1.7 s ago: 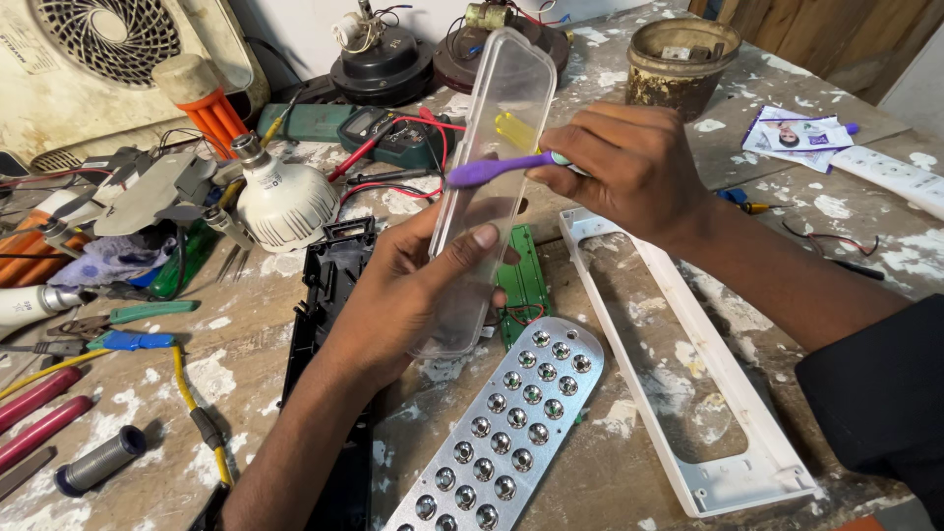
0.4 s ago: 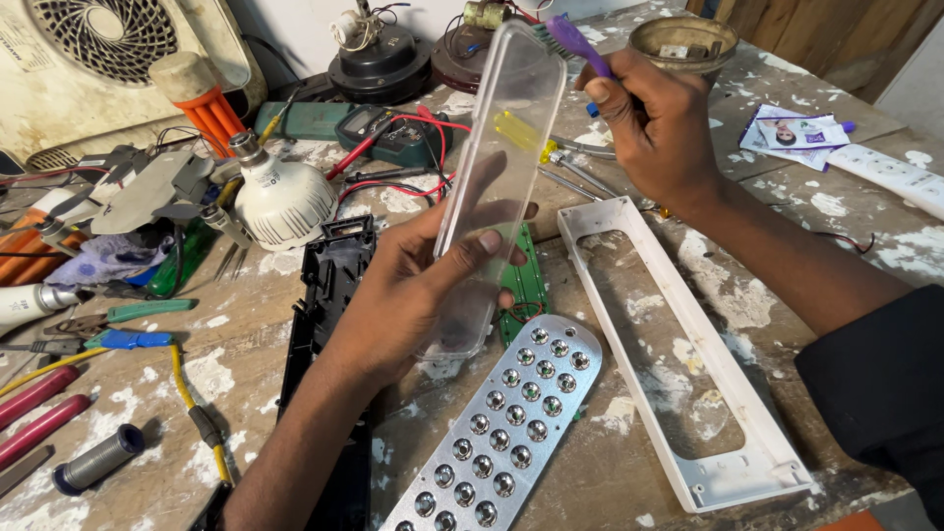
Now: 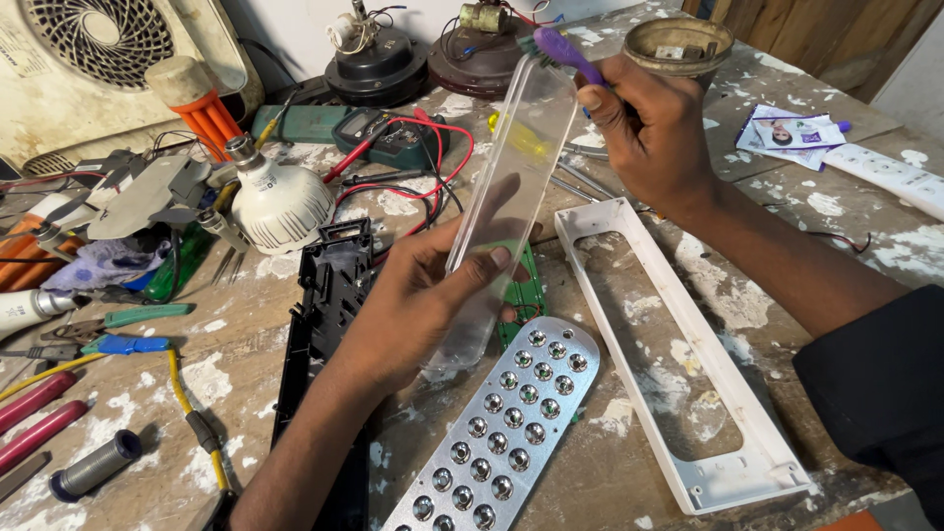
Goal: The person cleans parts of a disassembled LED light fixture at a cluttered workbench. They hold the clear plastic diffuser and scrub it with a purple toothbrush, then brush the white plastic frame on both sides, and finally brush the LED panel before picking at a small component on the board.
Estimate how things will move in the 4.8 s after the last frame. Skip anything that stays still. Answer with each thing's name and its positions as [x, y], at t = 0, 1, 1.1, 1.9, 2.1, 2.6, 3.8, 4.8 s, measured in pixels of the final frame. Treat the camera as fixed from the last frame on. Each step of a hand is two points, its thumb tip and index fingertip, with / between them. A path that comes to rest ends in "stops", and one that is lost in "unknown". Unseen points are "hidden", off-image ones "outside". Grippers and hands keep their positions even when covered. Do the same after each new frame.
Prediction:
clear plastic diffuser: [501, 207] [461, 187] [457, 187] [417, 168] [428, 172] [427, 169] [396, 163] [380, 165]
purple toothbrush: [611, 89] [598, 112] [593, 121] [541, 197] [555, 154] [554, 152] [524, 244] [529, 215]
left hand: [504, 257]/[512, 184] [463, 218]/[485, 161] [459, 214]/[482, 161] [393, 181]/[442, 169] [403, 186]/[453, 176] [406, 184]/[453, 178] [371, 180]/[426, 167] [353, 168]/[405, 141]
right hand: [580, 90]/[588, 94] [561, 117]/[563, 103] [554, 130]/[557, 119] [518, 217]/[518, 187] [521, 174]/[524, 150] [522, 170]/[528, 138] [511, 269]/[502, 238] [497, 238]/[491, 211]

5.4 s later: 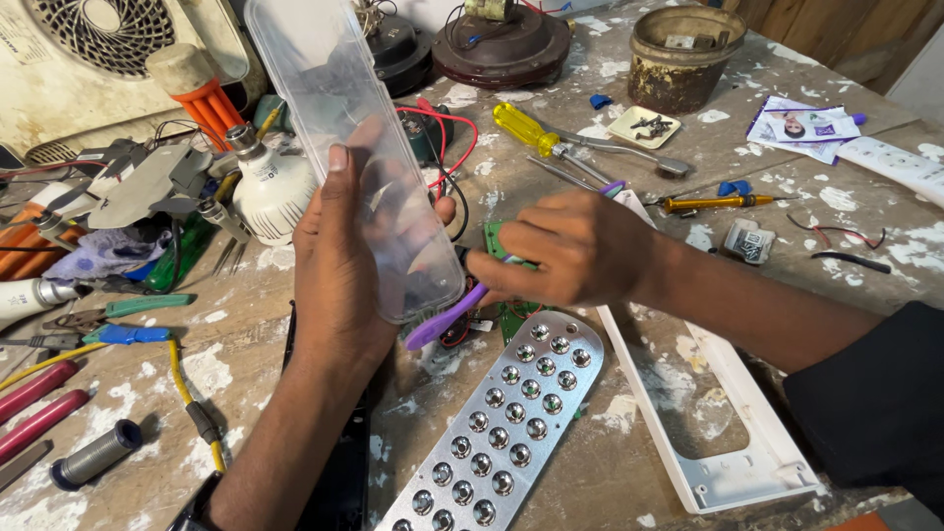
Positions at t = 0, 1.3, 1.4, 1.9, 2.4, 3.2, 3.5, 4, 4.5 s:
clear plastic diffuser: [358, 155] [348, 154] [349, 153] [402, 164] [395, 157] [423, 154] stops
purple toothbrush: [513, 264] [523, 248] [530, 243] [549, 196] [549, 218] [534, 231] [550, 170] [554, 159] [558, 150]
left hand: [333, 157]/[384, 127] [269, 147]/[371, 99] [273, 145]/[372, 99] [339, 154]/[427, 139] [335, 153]/[431, 133] [350, 164]/[453, 145] [342, 148]/[441, 142] [349, 160]/[448, 156] [353, 162]/[452, 150]
right hand: [492, 299]/[480, 257] [495, 279]/[495, 238] [501, 272]/[505, 234] [523, 218]/[533, 177] [530, 252]/[529, 207] [512, 259]/[536, 226] [511, 191]/[525, 155] [513, 182]/[532, 142] [523, 170]/[534, 135]

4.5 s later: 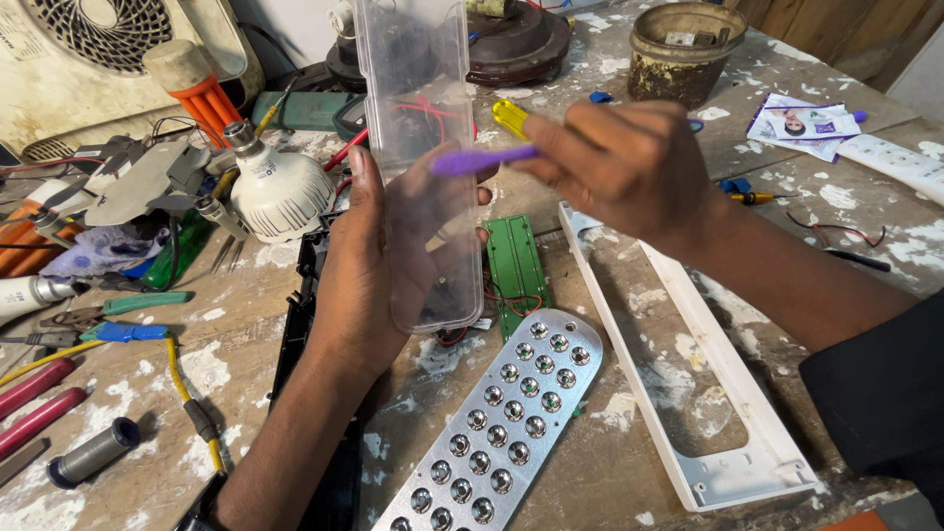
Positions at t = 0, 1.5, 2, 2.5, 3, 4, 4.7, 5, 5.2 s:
clear plastic diffuser: [423, 153] [429, 164] [429, 166] [429, 165] [444, 164] [482, 184] [491, 197] [499, 200] [483, 197]
purple toothbrush: [558, 148] [561, 175] [565, 162] [560, 186] [572, 162] [608, 115] [599, 152] [632, 107] [595, 161]
left hand: [352, 159]/[451, 147] [394, 160]/[445, 136] [398, 163]/[403, 106] [398, 163]/[406, 106] [408, 174]/[415, 113] [471, 193]/[457, 120] [479, 204]/[462, 132] [488, 206]/[473, 135] [475, 204]/[458, 128]
right hand: [523, 167]/[534, 132] [520, 207]/[527, 167] [524, 186]/[542, 150] [528, 221]/[538, 173] [533, 187]/[545, 149] [558, 114]/[554, 95] [536, 215]/[586, 176] [556, 123]/[623, 135] [536, 221]/[596, 187]

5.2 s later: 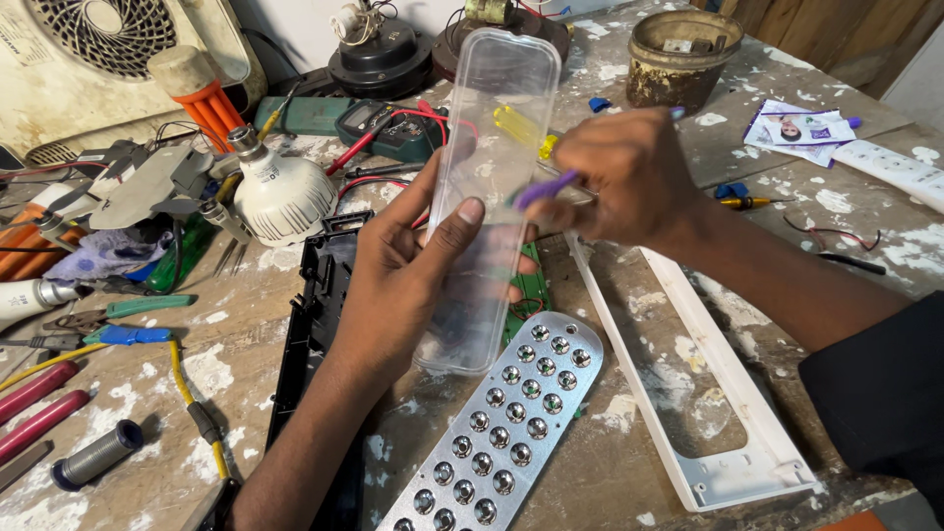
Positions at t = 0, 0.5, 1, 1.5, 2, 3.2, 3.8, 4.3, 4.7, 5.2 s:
clear plastic diffuser: [484, 201] [496, 211] [504, 212] [505, 215] [484, 199] [451, 170] [445, 173] [483, 195] [491, 207] [478, 215]
purple toothbrush: [594, 165] [625, 126] [637, 90] [646, 73] [584, 179] [571, 198] [571, 232] [582, 211] [582, 195] [576, 185]
left hand: [476, 208]/[459, 133] [485, 217]/[470, 144] [493, 220]/[485, 145] [494, 220]/[492, 149] [473, 208]/[468, 133] [411, 182]/[414, 134] [399, 170]/[417, 115] [468, 191]/[455, 134] [501, 228]/[485, 153] [454, 209]/[511, 161]
right hand: [536, 225]/[595, 191] [573, 143]/[587, 148] [590, 108]/[615, 135] [604, 74]/[637, 120] [547, 234]/[577, 194] [510, 273]/[554, 207] [537, 334]/[548, 243] [538, 304]/[566, 224] [522, 251]/[561, 188] [507, 242]/[548, 199]

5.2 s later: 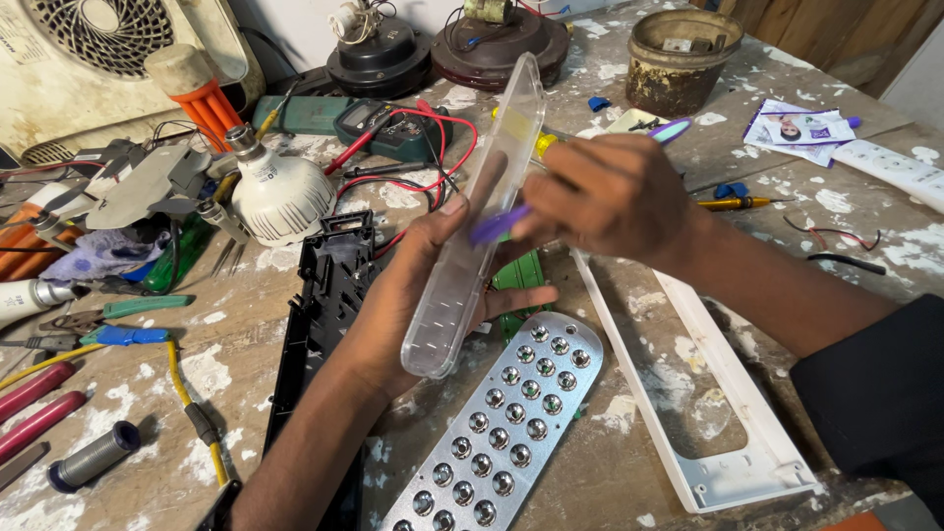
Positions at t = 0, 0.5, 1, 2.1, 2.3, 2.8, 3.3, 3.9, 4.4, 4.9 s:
clear plastic diffuser: [478, 215] [478, 198] [438, 159] [488, 169] [489, 176] [493, 183] [498, 208] [487, 182] [477, 176] [461, 160]
purple toothbrush: [575, 184] [577, 183] [565, 206] [540, 250] [581, 171] [583, 165] [608, 125] [614, 116] [588, 167] [558, 219]
left hand: [454, 209]/[510, 161] [434, 194]/[472, 144] [381, 171]/[409, 107] [409, 174]/[465, 132] [420, 174]/[467, 133] [437, 179]/[485, 143] [459, 198]/[492, 157] [433, 186]/[465, 138] [421, 183]/[456, 132] [403, 179]/[434, 118]
right hand: [507, 242]/[548, 199] [517, 244]/[558, 205] [497, 272]/[536, 220] [477, 319]/[521, 268] [498, 212]/[542, 182] [503, 209]/[553, 180] [533, 144]/[587, 134] [546, 133]/[600, 129] [522, 212]/[564, 185] [508, 286]/[538, 237]

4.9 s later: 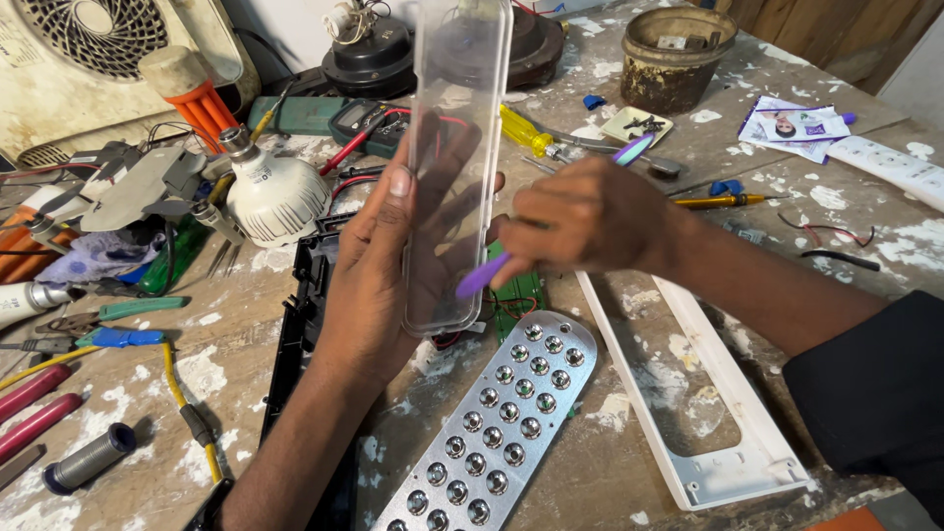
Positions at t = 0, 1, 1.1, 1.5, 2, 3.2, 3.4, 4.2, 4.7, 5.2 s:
clear plastic diffuser: [454, 159] [393, 152] [394, 153] [402, 154] [466, 165] [559, 247] [576, 274] [624, 320] [624, 327] [623, 333]
purple toothbrush: [553, 218] [515, 255] [515, 253] [538, 233] [570, 164] [591, 121] [613, 152] [636, 150] [636, 160] [637, 164]
left hand: [396, 179]/[427, 118] [331, 173]/[351, 106] [332, 175]/[351, 102] [341, 174]/[358, 103] [408, 173]/[445, 117] [538, 323]/[507, 228] [560, 367]/[535, 257] [602, 479]/[579, 320] [607, 483]/[586, 332] [606, 479]/[587, 330]
right hand: [504, 286]/[534, 236] [464, 313]/[505, 269] [468, 318]/[502, 269] [487, 307]/[530, 254] [487, 202]/[547, 175] [541, 135]/[536, 127] [554, 179]/[531, 153] [587, 191]/[595, 189] [590, 202]/[594, 197] [593, 205]/[600, 198]

